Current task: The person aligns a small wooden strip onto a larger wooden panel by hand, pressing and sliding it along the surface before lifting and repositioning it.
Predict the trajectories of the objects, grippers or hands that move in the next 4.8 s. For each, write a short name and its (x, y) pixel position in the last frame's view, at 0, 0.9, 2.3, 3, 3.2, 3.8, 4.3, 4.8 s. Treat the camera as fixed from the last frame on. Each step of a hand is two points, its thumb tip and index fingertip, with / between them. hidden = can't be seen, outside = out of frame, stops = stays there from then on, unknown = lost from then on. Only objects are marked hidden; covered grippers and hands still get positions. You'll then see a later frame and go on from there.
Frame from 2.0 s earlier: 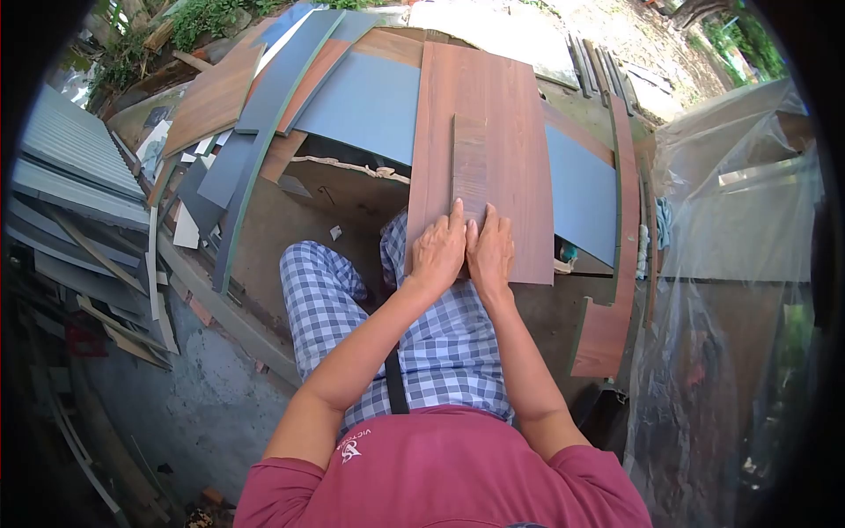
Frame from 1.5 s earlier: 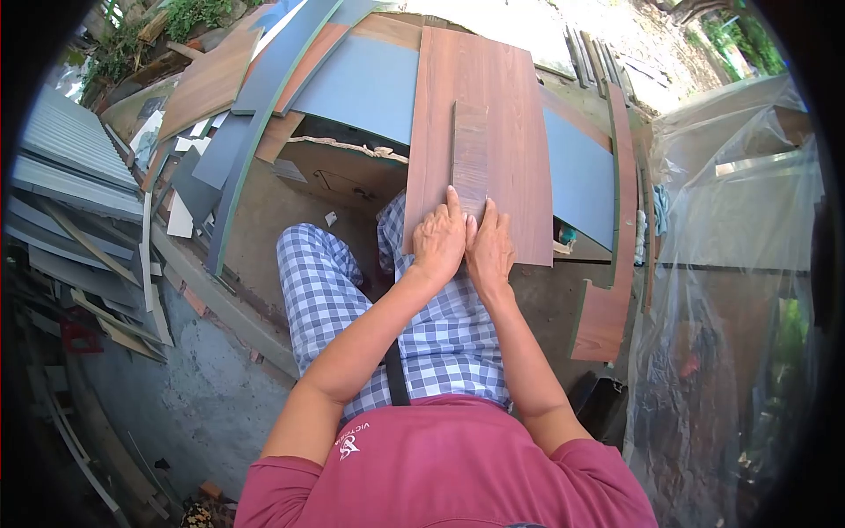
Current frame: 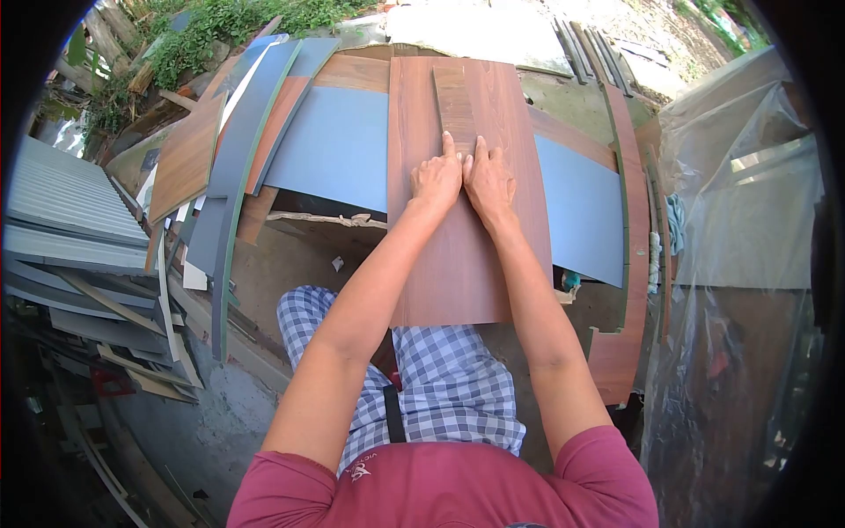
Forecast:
small brown wooden strip: (454, 111) (472, 206) (476, 145) (505, 223) (503, 174) (497, 98) (497, 115) (518, 245)
left hand: (461, 157)/(442, 134) (462, 270)/(464, 238) (479, 203)/(472, 173) (506, 292)/(500, 257) (505, 239)/(499, 206) (504, 141)/(494, 121) (500, 161)/(491, 137) (510, 318)/(509, 279)
right hand: (468, 158)/(483, 139) (470, 269)/(474, 242) (487, 207)/(488, 181) (515, 287)/(517, 259) (516, 232)/(515, 209) (510, 140)/(508, 124) (506, 160)/(507, 141) (527, 312)/(529, 284)

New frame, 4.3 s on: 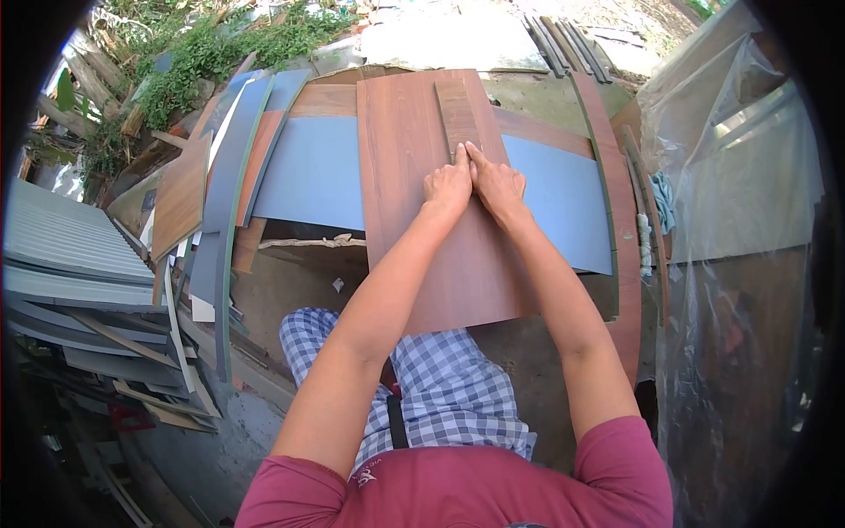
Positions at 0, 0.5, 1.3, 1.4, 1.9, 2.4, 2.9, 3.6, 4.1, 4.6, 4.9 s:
small brown wooden strip: (458, 121) (491, 245) (492, 149) (488, 131) (476, 99) (493, 158) (492, 264) (455, 143) (444, 102) (448, 119) (463, 185)
left hand: (466, 167)/(456, 144) (493, 318)/(487, 280) (502, 206)/(495, 178) (497, 183)/(490, 157) (486, 140)/(479, 121) (497, 214)/(492, 188) (489, 332)/(486, 298) (459, 200)/(457, 169) (452, 145)/(447, 123) (454, 169)/(449, 141) (471, 248)/(464, 210)
right hand: (473, 164)/(472, 146) (508, 310)/(506, 282) (513, 199)/(510, 178) (508, 177)/(504, 158) (494, 137)/(491, 121) (506, 212)/(506, 190) (498, 326)/(499, 299) (473, 186)/(470, 168) (464, 133)/(461, 121) (466, 157)/(463, 142) (481, 233)/(483, 211)

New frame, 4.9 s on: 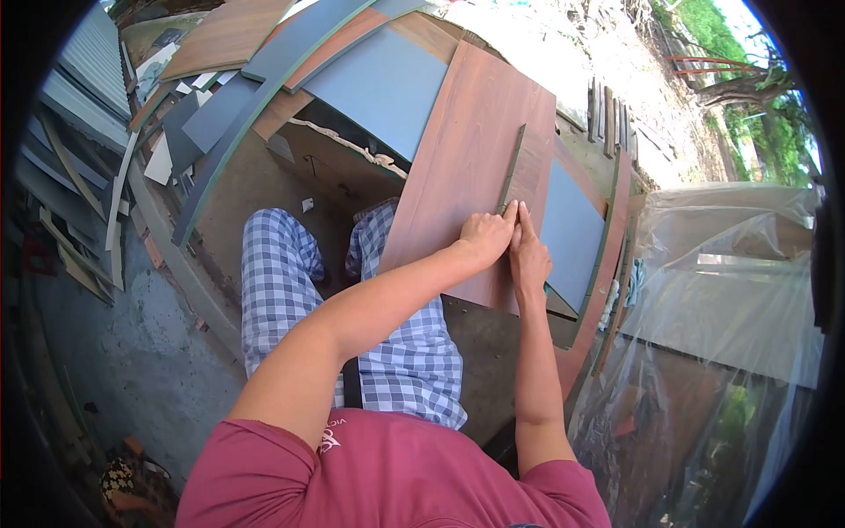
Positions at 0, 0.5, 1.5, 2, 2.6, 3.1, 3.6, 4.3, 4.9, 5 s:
small brown wooden strip: (524, 178) (479, 232) (509, 98) (497, 148) (465, 235) (472, 122) (491, 81) (471, 177) (425, 198) (426, 181)
left hand: (501, 232)/(512, 198) (450, 304)/(457, 262) (510, 138)/(502, 122) (494, 198)/(488, 174) (440, 303)/(442, 261) (467, 177)/(464, 146) (490, 123)/(481, 102) (461, 240)/(462, 205) (411, 273)/(411, 230) (414, 254)/(412, 213)
right hand: (517, 224)/(524, 207) (466, 295)/(475, 270) (506, 133)/(512, 117) (489, 193)/(500, 169) (455, 295)/(467, 268) (471, 170)/(479, 148) (490, 115)/(498, 102) (470, 231)/(478, 206) (425, 261)/(435, 232) (427, 241)/(437, 214)

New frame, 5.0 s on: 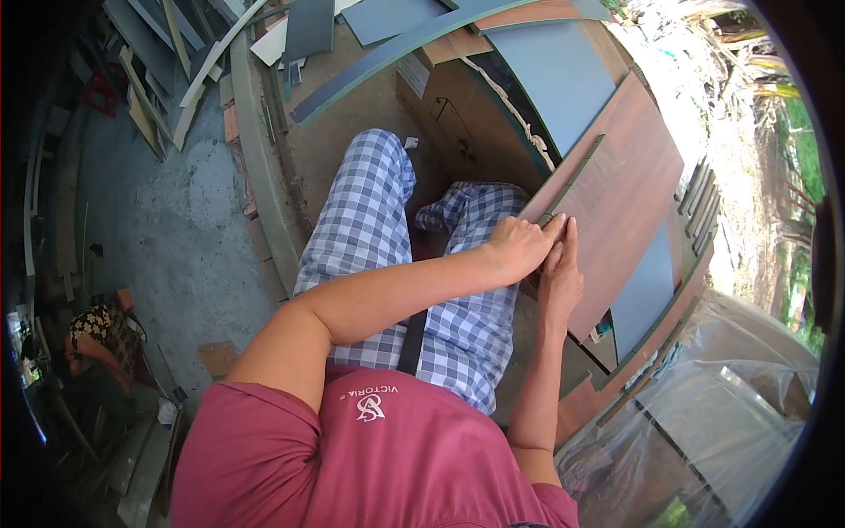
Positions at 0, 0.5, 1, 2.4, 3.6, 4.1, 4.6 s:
small brown wooden strip: (582, 189) (639, 127) (651, 117) (580, 187) (638, 99) (637, 108) (620, 184)
left hand: (541, 248)/(556, 210) (612, 160)/(621, 138) (627, 146)/(634, 127) (533, 240)/(549, 208) (615, 127)/(621, 110) (611, 140)/(619, 118) (584, 228)/(601, 198)
right hand: (558, 242)/(574, 222) (625, 161)/(630, 149) (638, 148)/(642, 137) (545, 241)/(565, 219) (626, 130)/(632, 120) (623, 141)/(630, 130) (601, 228)/(613, 211)

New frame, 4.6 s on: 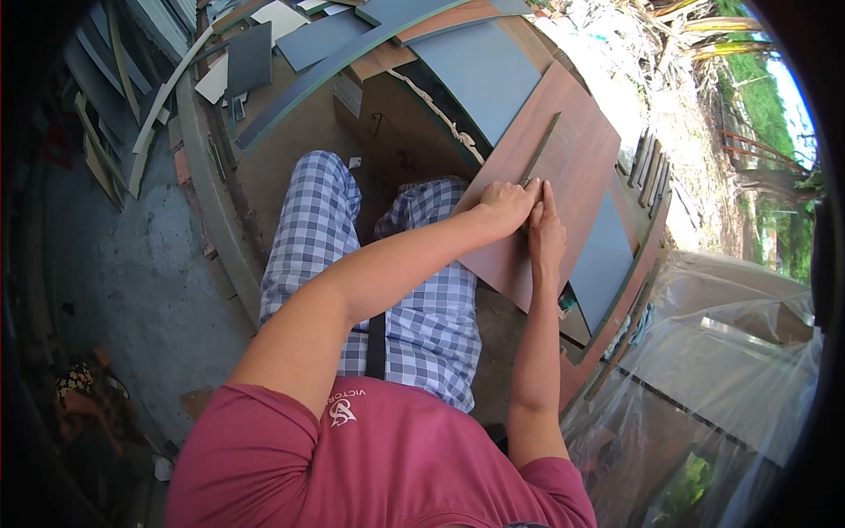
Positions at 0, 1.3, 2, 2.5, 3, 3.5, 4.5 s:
small brown wooden strip: (551, 158) (558, 134) (576, 103) (576, 130) (556, 229) (552, 202) (587, 144)
left hand: (523, 206)/(534, 175) (539, 177)/(541, 151) (560, 136)/(560, 114) (556, 168)/(560, 143) (522, 283)/(531, 246) (517, 252)/(526, 221) (579, 159)/(579, 140)
right hand: (539, 203)/(549, 185) (546, 174)/(554, 159) (568, 130)/(574, 120) (569, 162)/(574, 150) (533, 276)/(547, 256) (529, 248)/(543, 229) (584, 163)/(588, 149)

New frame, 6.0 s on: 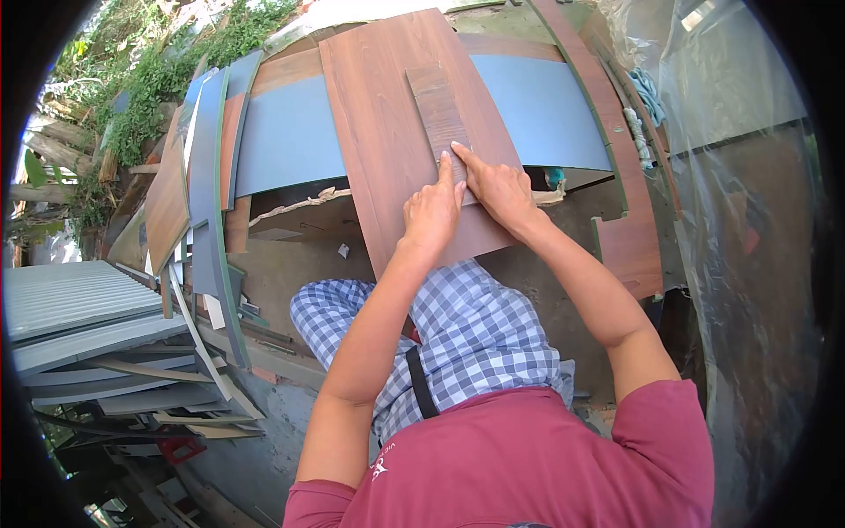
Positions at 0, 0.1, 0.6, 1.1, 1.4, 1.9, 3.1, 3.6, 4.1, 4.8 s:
small brown wooden strip: (440, 121) (437, 102) (414, 41) (422, 46) (466, 87) (513, 194) (464, 38) (470, 58) (493, 189) (452, 98)
left hand: (463, 186)/(443, 157) (455, 159)/(436, 133) (428, 73)/(412, 60) (440, 84)/(422, 68) (486, 143)/(466, 116) (514, 270)/(503, 230) (471, 74)/(458, 58) (474, 109)/(463, 85) (489, 276)/(481, 237) (460, 158)/(449, 132)
right hand: (473, 174)/(462, 147) (466, 145)/(455, 121) (435, 68)/(427, 50) (447, 76)/(436, 57) (493, 129)/(484, 108) (528, 254)/(525, 224) (484, 68)/(473, 52) (489, 95)/(479, 76) (509, 253)/(505, 217) (473, 145)/(466, 118)

